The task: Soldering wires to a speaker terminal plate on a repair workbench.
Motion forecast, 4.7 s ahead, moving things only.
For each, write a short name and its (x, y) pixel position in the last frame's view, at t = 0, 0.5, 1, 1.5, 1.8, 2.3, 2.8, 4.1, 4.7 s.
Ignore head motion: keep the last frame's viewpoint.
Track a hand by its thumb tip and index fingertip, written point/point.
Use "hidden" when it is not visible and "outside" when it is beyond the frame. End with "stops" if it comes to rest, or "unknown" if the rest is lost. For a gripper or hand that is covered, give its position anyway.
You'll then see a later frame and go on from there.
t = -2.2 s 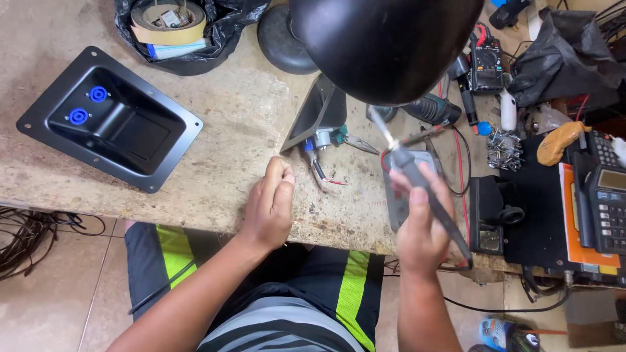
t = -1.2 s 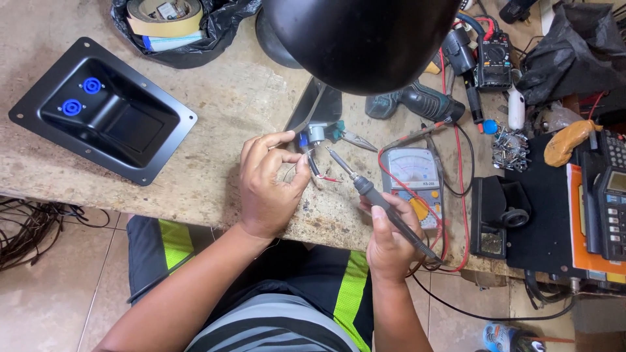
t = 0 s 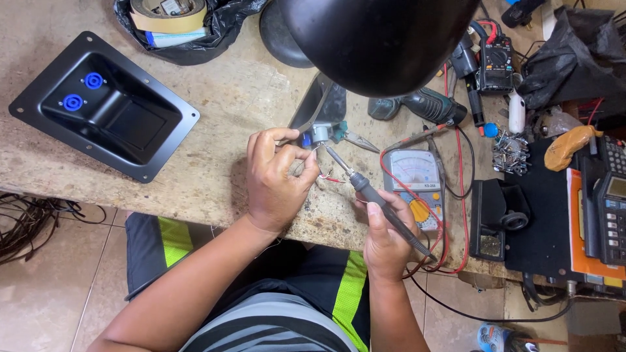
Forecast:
grey soldering iron: (373, 197) (373, 196) (410, 191) hidden hidden hidden hidden hidden hidden
black speaker terminal plate with wires: (319, 108) (319, 108) (319, 108) (316, 107) (313, 108) (309, 111) (305, 107) (300, 103) (300, 101)
thin solder wire: (301, 163) (303, 163) (212, 235) (238, 258) stops
left hand: (305, 153)/(302, 163) (307, 151)/(303, 163) (297, 164)/(298, 174) (315, 183)/(316, 175) (321, 180)/(322, 172) (322, 166)/(322, 167) (311, 168)/(310, 166) (287, 161)/(282, 159) (290, 169)/(287, 162)
right hand: (372, 208)/(378, 193) (372, 207)/(378, 192) (416, 208)/(427, 192) (336, 62)/(346, 43) (319, 82)/(327, 72) (312, 91)/(327, 86) (306, 90)/(318, 84) (288, 66)/(350, 57) (288, 74)/(353, 61)

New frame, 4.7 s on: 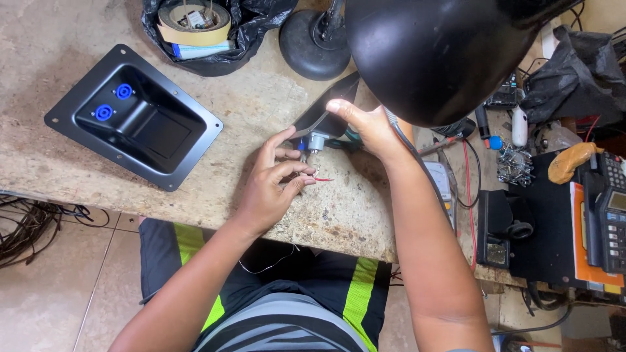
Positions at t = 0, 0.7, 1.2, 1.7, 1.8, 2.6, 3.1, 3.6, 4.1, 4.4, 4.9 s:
grey soldering iron: hidden hidden (409, 199) (380, 205) (381, 204) (383, 202) (379, 198) (390, 193) (375, 218) (370, 213) (360, 210)
black speaker terminal plate with wires: (323, 112) (326, 107) (322, 111) (322, 111) (322, 111) (319, 107) (321, 103) (325, 98) (323, 100) stops
left hand: (313, 178)/(310, 170) (303, 179)/(302, 175) (298, 186)/(282, 193) (312, 180)/(291, 199) (313, 178)/(298, 185) (295, 169)/(297, 163) (298, 161)/(297, 157) (300, 164)/(289, 147) (311, 170)/(308, 165) stops
right hand: (318, 89)/(375, 76) (400, 114)/(394, 101) (415, 220)/(421, 192) (389, 220)/(386, 197) (389, 221)/(386, 196) (391, 217)/(389, 196) (387, 210)/(388, 197) (398, 208)/(401, 192) (379, 239)/(390, 225) (375, 231)/(383, 215) (366, 225)/(374, 212)

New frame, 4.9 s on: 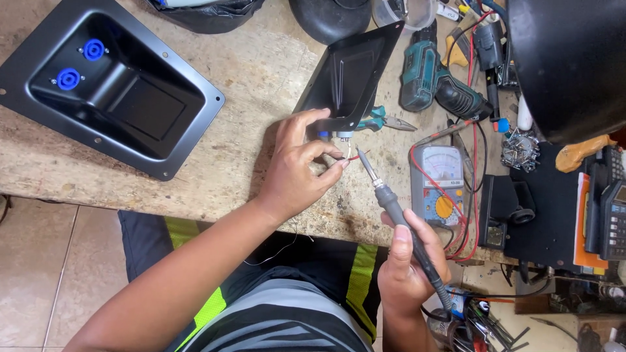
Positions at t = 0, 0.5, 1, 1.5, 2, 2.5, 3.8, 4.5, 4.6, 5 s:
grey soldering iron: (394, 210) (390, 204) (387, 202) (386, 200) (385, 202) (384, 204) (378, 207) (383, 206) (382, 205) (389, 209)
right hand: (402, 228)/(408, 212) (398, 219)/(404, 204) (397, 216)/(402, 202) (395, 216)/(402, 201) (392, 219)/(398, 205) (391, 220)/(398, 208) (376, 225)/(383, 213) (387, 218)/(394, 207) (389, 218)/(394, 206) (395, 223)/(402, 210)

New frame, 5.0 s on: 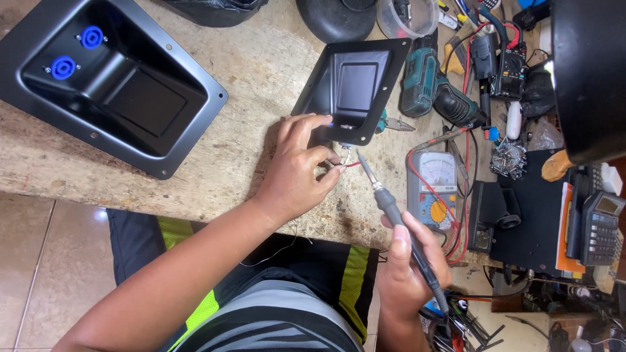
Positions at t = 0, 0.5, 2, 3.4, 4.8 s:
grey soldering iron: (393, 213) (451, 211) (482, 234) (526, 236) (526, 236)
black speaker terminal plate with wires: (352, 89) (352, 88) (354, 86) (360, 87) (388, 111)
left hand: (338, 166)/(336, 166) (338, 167)/(337, 164) (339, 165)/(337, 163) (332, 166)/(308, 169) (392, 141)/(364, 154)
right hand: (400, 228)/(405, 214) (455, 230)/(464, 216) (486, 251)/(497, 240) (505, 249)/(511, 244) (394, 176)/(394, 176)

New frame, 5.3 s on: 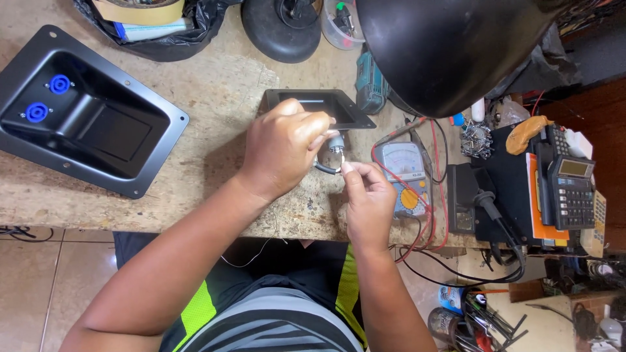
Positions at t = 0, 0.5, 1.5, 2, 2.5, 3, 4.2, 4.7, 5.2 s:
black speaker terminal plate with wires: (319, 110) (331, 115) (305, 116) (303, 110) (305, 100) (299, 99) (300, 136) stops
black cable with red and white leads: hidden hidden hidden hidden hidden hidden (153, 296) outside outside
left hand: (335, 128)/(307, 146) (335, 111)/(313, 120) (301, 153)/(270, 155) (299, 154)/(300, 140) (297, 139)/(304, 124) (271, 115)/(287, 96) (112, 312)/(109, 317) outside outside
right hand: (345, 165)/(341, 167) (358, 179)/(353, 177) (331, 215)/(329, 213) (329, 215)/(329, 214) (325, 216)/(326, 212) (317, 216)/(317, 210) (248, 300)/(241, 283) (184, 269)/(186, 265) (188, 332)/(179, 325)

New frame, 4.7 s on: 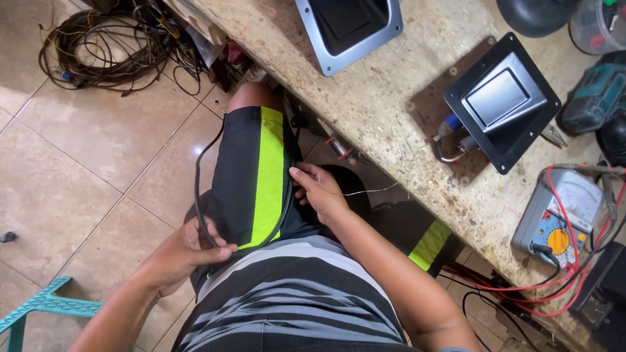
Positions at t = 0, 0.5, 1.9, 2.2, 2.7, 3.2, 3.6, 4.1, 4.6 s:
black speaker terminal plate with wires: (502, 102) (502, 102) (511, 97) (529, 84) (485, 52) (495, 49) (501, 52) (530, 57) (552, 66)
black cable with red and white leads: (220, 249) (260, 244) (424, 167) (415, 158) (412, 117) (413, 110) (422, 83) (438, 97) (485, 91)
left hand: (227, 255)/(213, 237) (194, 200)/(152, 190) (438, 172)/(439, 163) (426, 160)/(425, 158) (418, 118)/(413, 116) (443, 115)/(439, 101) (439, 79)/(432, 77) (451, 100)/(446, 97) (494, 97)/(484, 95)
right hand: (293, 170)/(292, 169) (282, 215)/(277, 206) (512, 157)/(508, 143) (540, 116)/(522, 117) (474, 50)/(485, 46) (485, 61)/(493, 52) (490, 71)/(493, 65) (516, 91)/(514, 89) (550, 56)/(566, 41)

